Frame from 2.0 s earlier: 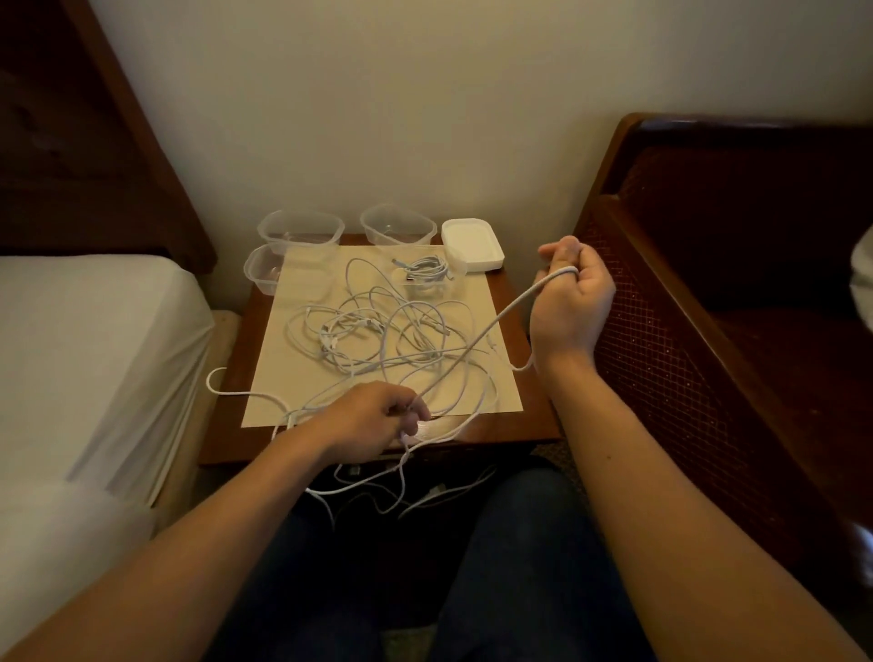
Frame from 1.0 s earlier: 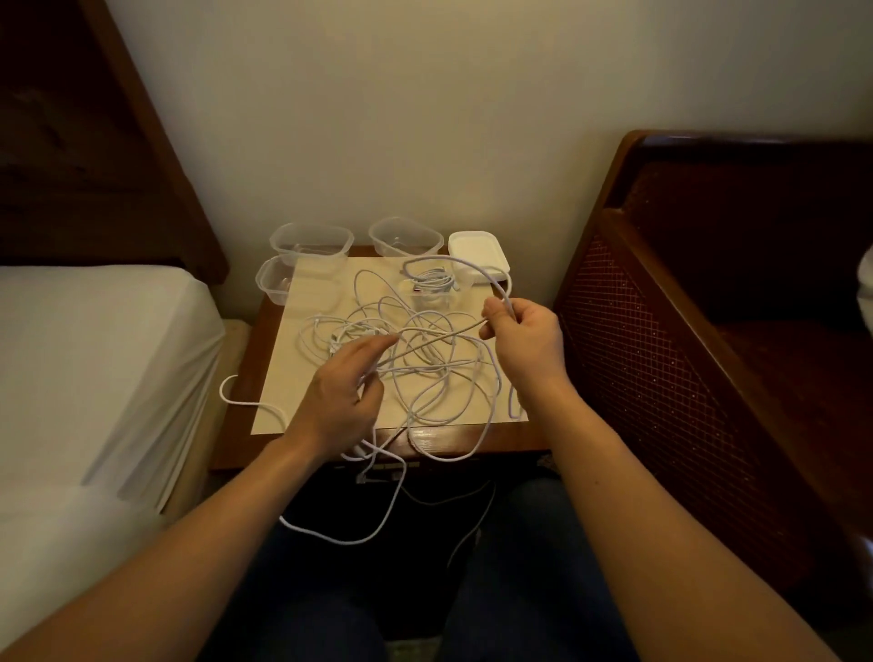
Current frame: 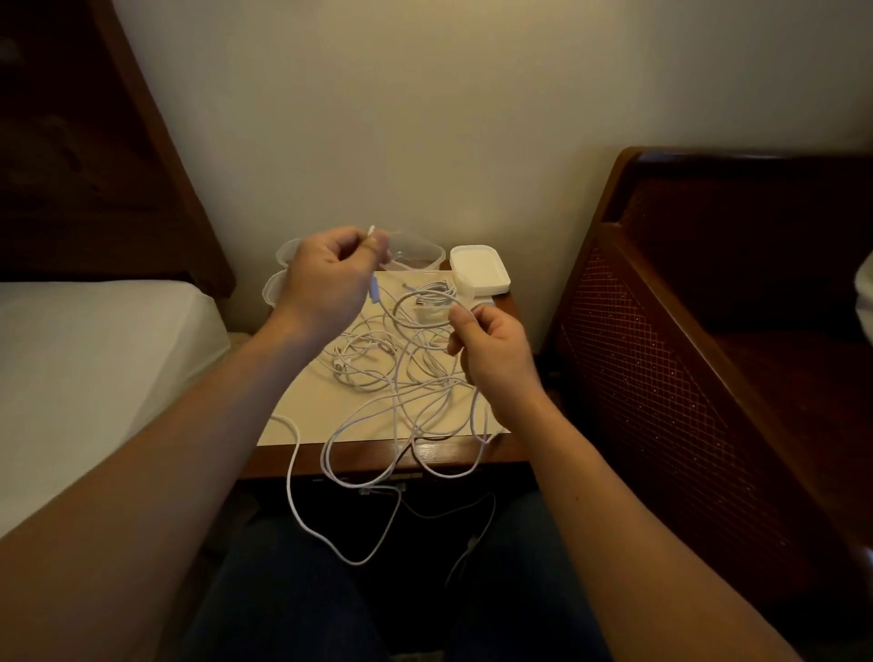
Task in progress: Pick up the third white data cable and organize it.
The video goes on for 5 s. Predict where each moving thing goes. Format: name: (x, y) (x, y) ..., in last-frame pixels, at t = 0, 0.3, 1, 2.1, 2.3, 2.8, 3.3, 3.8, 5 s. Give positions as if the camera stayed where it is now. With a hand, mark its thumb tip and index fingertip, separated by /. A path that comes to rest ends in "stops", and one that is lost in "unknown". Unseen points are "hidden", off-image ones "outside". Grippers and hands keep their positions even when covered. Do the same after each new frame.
white data cable: (426, 300) (444, 387) (427, 422) (439, 452) (457, 472) (461, 457) (464, 442) (446, 455) (460, 442)
left hand: (379, 226)/(391, 260) (354, 362)/(349, 328) (400, 378)/(428, 335) (443, 405)/(464, 386) (463, 430)/(474, 442) (475, 459)/(481, 464) (449, 408)/(463, 416) (441, 398)/(449, 416) (463, 474)/(452, 501)
right hand: (456, 306)/(449, 333) (451, 363)/(451, 395) (437, 377)/(440, 416) (462, 384)/(433, 404) (491, 357)/(456, 352) (470, 388)/(461, 408) (452, 417)/(450, 465) (447, 398)/(414, 441) (446, 404)/(437, 410)

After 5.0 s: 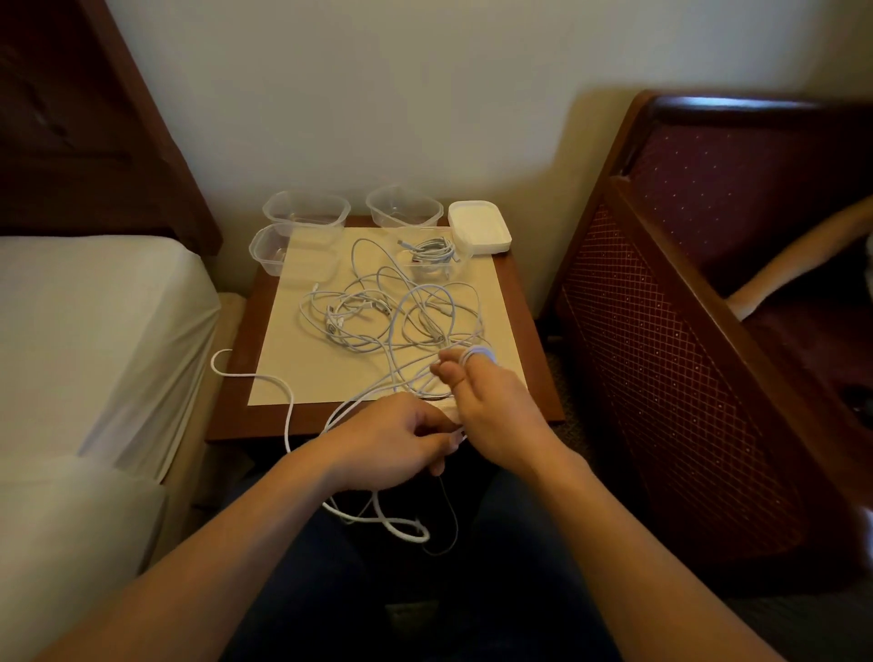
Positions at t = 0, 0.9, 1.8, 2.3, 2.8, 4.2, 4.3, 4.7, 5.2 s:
white data cable: (457, 403) (431, 447) (461, 411) (443, 428) (456, 407) (437, 428) (435, 426) (426, 427) (420, 420)
left hand: (459, 435)/(448, 462) (415, 399)/(417, 410) (457, 437)/(471, 441) (456, 413)/(453, 432) (440, 384)/(447, 410) (408, 393)/(428, 394) (414, 387)/(438, 390) (417, 382)/(413, 417) (399, 381)/(404, 401)
right hand: (442, 363)/(433, 370) (437, 400)/(437, 424) (470, 349)/(447, 343) (454, 386)/(453, 444) (467, 347)/(424, 355) (439, 372)/(423, 434) (437, 372)/(422, 425) (426, 370)/(406, 424) (433, 396)/(424, 416)

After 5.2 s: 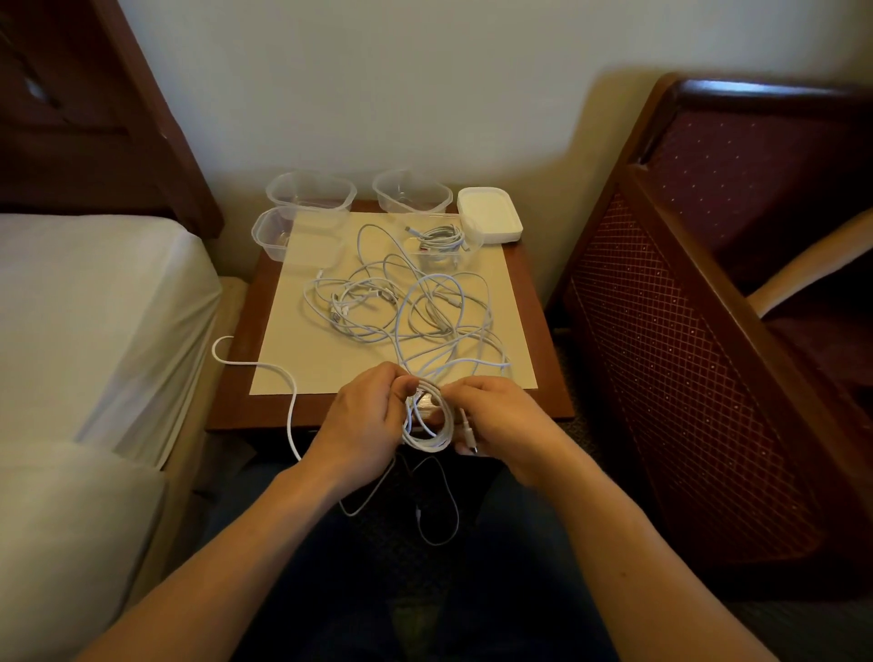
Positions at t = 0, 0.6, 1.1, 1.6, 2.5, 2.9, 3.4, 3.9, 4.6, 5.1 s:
white data cable: (428, 415) (428, 409) (447, 415) (438, 399) (414, 381) (414, 375) (427, 406) (441, 403) (433, 410) (424, 397)
left hand: (407, 374)/(411, 395) (400, 374)/(408, 390) (431, 375)/(435, 410) (416, 354)/(423, 390) (391, 336)/(399, 349) (391, 335)/(398, 353) (392, 360)/(416, 369) (413, 376)/(430, 371) (421, 407)/(435, 395) (418, 363)/(434, 381)
right hand: (442, 391)/(432, 411) (442, 408)/(446, 398) (442, 407)/(451, 407) (442, 407)/(449, 404) (423, 391)/(422, 403) (431, 372)/(423, 382) (447, 394)/(433, 399) (457, 388)/(437, 388) (450, 397)/(425, 389) (447, 382)/(439, 391)

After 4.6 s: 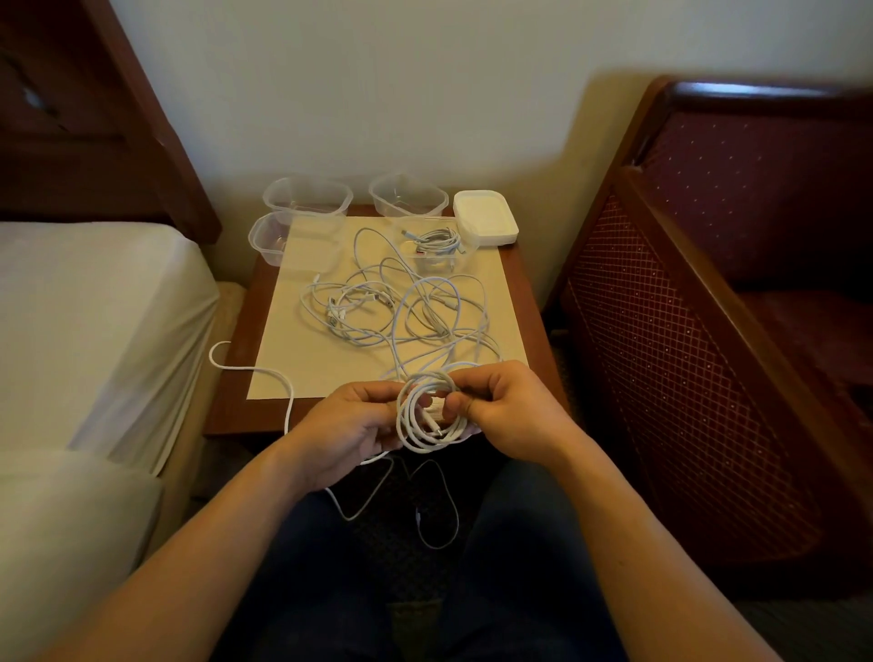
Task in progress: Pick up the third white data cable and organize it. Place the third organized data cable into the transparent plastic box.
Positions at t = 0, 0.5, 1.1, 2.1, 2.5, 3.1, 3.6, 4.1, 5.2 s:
white data cable: (430, 412) (421, 399) (412, 382) (382, 374) (330, 309) (304, 279) (321, 245) (292, 223) (298, 248)
left hand: (418, 410)/(432, 398) (415, 366)/(431, 384) (394, 371)/(409, 359) (359, 355)/(363, 357) (298, 293)/(319, 293) (279, 258)/(282, 266) (285, 299)/(277, 279) (313, 305)/(294, 276) (302, 312)/(292, 289)
right hand: (446, 400)/(422, 392) (444, 384)/(436, 393) (439, 371)/(431, 383) (409, 363)/(399, 382) (354, 298)/(346, 307) (324, 263)/(314, 273) (340, 233)/(333, 244) (297, 207)/(301, 214) (359, 278)/(354, 269)

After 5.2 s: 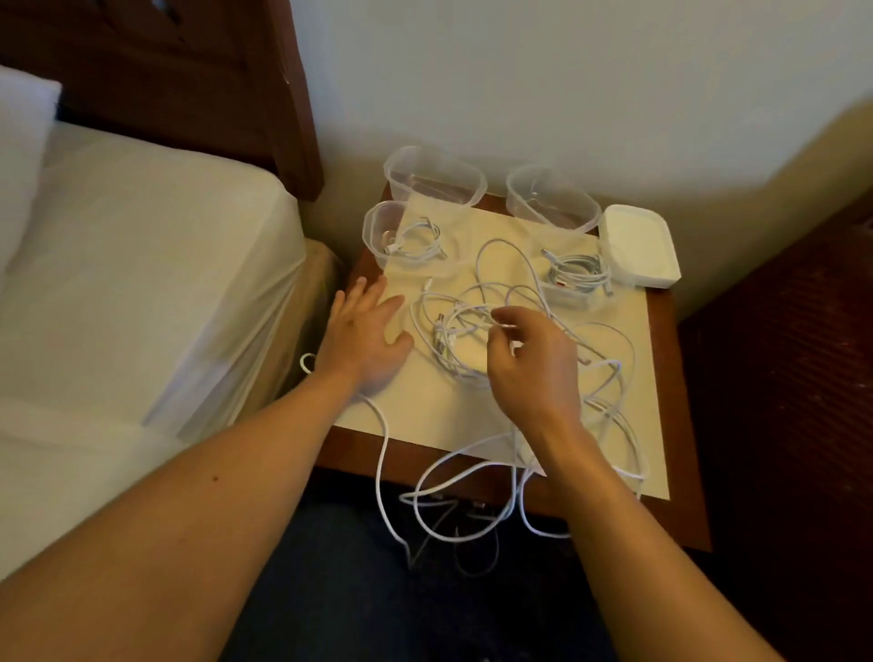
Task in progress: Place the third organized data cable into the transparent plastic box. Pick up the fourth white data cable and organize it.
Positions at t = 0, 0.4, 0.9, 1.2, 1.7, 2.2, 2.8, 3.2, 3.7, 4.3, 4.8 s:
white data cable: (385, 440) (385, 440) (370, 425) (378, 429) (408, 402) (499, 424) (497, 439) (488, 374) (487, 425) (577, 468) (714, 487)
left hand: (409, 329)/(400, 294) (403, 349)/(414, 339) (385, 439)/(368, 412) (374, 475)/(366, 446) (419, 441)/(452, 414) (534, 506)/(554, 512) (467, 500)/(468, 448) (426, 384)/(447, 406) (440, 456)/(505, 497) (635, 492)/(572, 471) (676, 512)/(611, 430)
right hand: (501, 324)/(495, 308) (587, 412)/(566, 385) (545, 481)/(522, 455) (543, 498)/(523, 471) (577, 510)/(566, 451) (583, 508)/(557, 489) (648, 499)/(631, 469) (623, 492)/(619, 454) (651, 479)/(697, 437) (745, 426)/(716, 404) outside/(837, 330)

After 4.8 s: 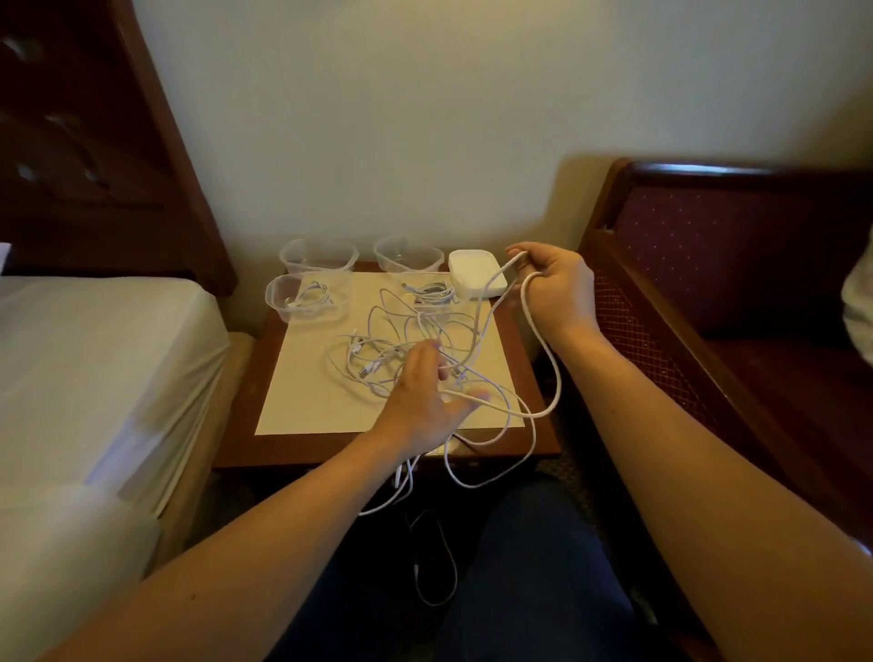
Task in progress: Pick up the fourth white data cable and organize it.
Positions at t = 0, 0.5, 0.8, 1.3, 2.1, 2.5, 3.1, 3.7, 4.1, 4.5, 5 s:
white data cable: (525, 389) (497, 340) (441, 377) (432, 428) (488, 319) (480, 292) (451, 347) (462, 312) (450, 343) (499, 354) (457, 381)
left hand: (482, 394)/(442, 364) (418, 346)/(403, 337) (376, 348)/(366, 342) (386, 361)/(379, 363) (408, 359)/(410, 295) (497, 344)/(460, 306) (407, 399)/(405, 339) (454, 325)/(460, 307) (442, 282)/(447, 302) (474, 349)/(479, 375) (467, 372)/(454, 365)
right hand: (518, 257)/(501, 253) (538, 253)/(529, 243) (476, 388)/(489, 376) (426, 403)/(444, 410) (555, 246)/(536, 254) (527, 198)/(506, 202) (471, 299)/(475, 314) (483, 271)/(499, 301) (437, 297)/(437, 324) (510, 267)/(472, 241) (465, 345)/(462, 383)

